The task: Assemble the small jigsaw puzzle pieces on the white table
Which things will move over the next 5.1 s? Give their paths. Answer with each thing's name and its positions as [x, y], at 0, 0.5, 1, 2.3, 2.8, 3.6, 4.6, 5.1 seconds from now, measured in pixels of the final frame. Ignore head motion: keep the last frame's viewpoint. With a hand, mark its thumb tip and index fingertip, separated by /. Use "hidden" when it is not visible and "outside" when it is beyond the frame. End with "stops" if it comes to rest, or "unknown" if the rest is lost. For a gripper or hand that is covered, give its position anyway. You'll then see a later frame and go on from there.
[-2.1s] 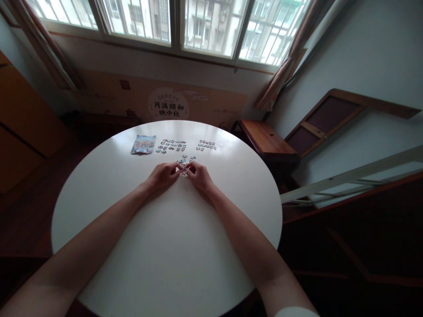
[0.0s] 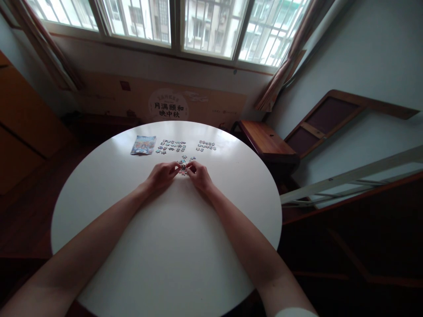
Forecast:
small jigsaw puzzle piece: [183, 166] [185, 166] [185, 166] [203, 160] [197, 161] [183, 166] stops
left hand: [180, 169]/[180, 169] [180, 169]/[180, 168] [180, 169]/[180, 167] [179, 168]/[180, 168] [181, 169]/[181, 168] [180, 168]/[178, 166] [171, 164]/[170, 160] [172, 166]/[170, 158]
right hand: [186, 169]/[185, 168] [186, 169]/[185, 169] [187, 168]/[185, 168] [204, 160]/[203, 163] [200, 162]/[199, 164] [185, 169]/[184, 170] stops

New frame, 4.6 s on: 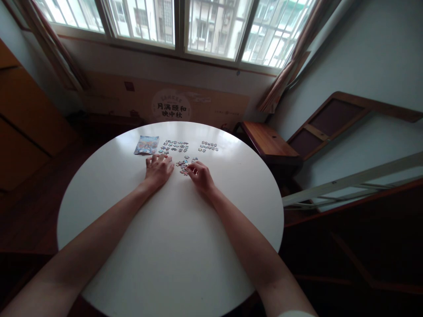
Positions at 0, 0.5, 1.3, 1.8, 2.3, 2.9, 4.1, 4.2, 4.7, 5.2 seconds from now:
left hand: [174, 164]/[173, 160] [175, 165]/[172, 158] [177, 166]/[174, 158] [180, 166]/[175, 157] [176, 165]/[173, 154] [178, 170]/[172, 177] stops
right hand: [188, 169]/[187, 171] [188, 169]/[187, 171] [187, 171]/[185, 172] [187, 171]/[185, 172] [189, 170]/[186, 170] [194, 166]/[192, 167] [202, 164]/[194, 171] [201, 163]/[195, 170] [195, 167]/[193, 166] [186, 172]/[186, 167]

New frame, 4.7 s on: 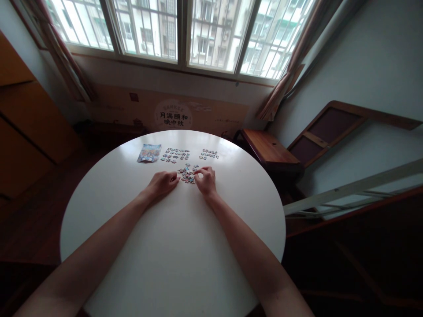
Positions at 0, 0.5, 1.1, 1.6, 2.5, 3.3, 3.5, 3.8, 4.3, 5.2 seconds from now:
right hand: [196, 174]/[194, 173] [187, 179]/[187, 174] stops

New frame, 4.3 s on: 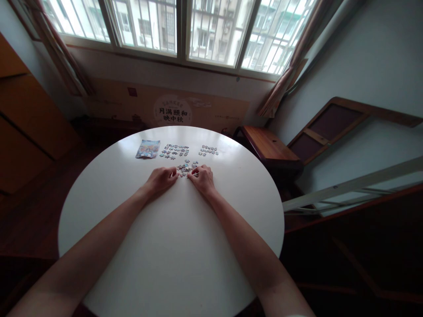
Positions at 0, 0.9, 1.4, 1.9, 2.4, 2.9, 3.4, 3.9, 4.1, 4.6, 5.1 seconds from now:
left hand: [179, 175]/[174, 177] [178, 175]/[175, 177] [183, 175]/[184, 172] stops
right hand: [189, 174]/[192, 175] [188, 174]/[190, 173] [186, 172]/[185, 170] [185, 171]/[185, 170] [190, 171]/[188, 172] stops

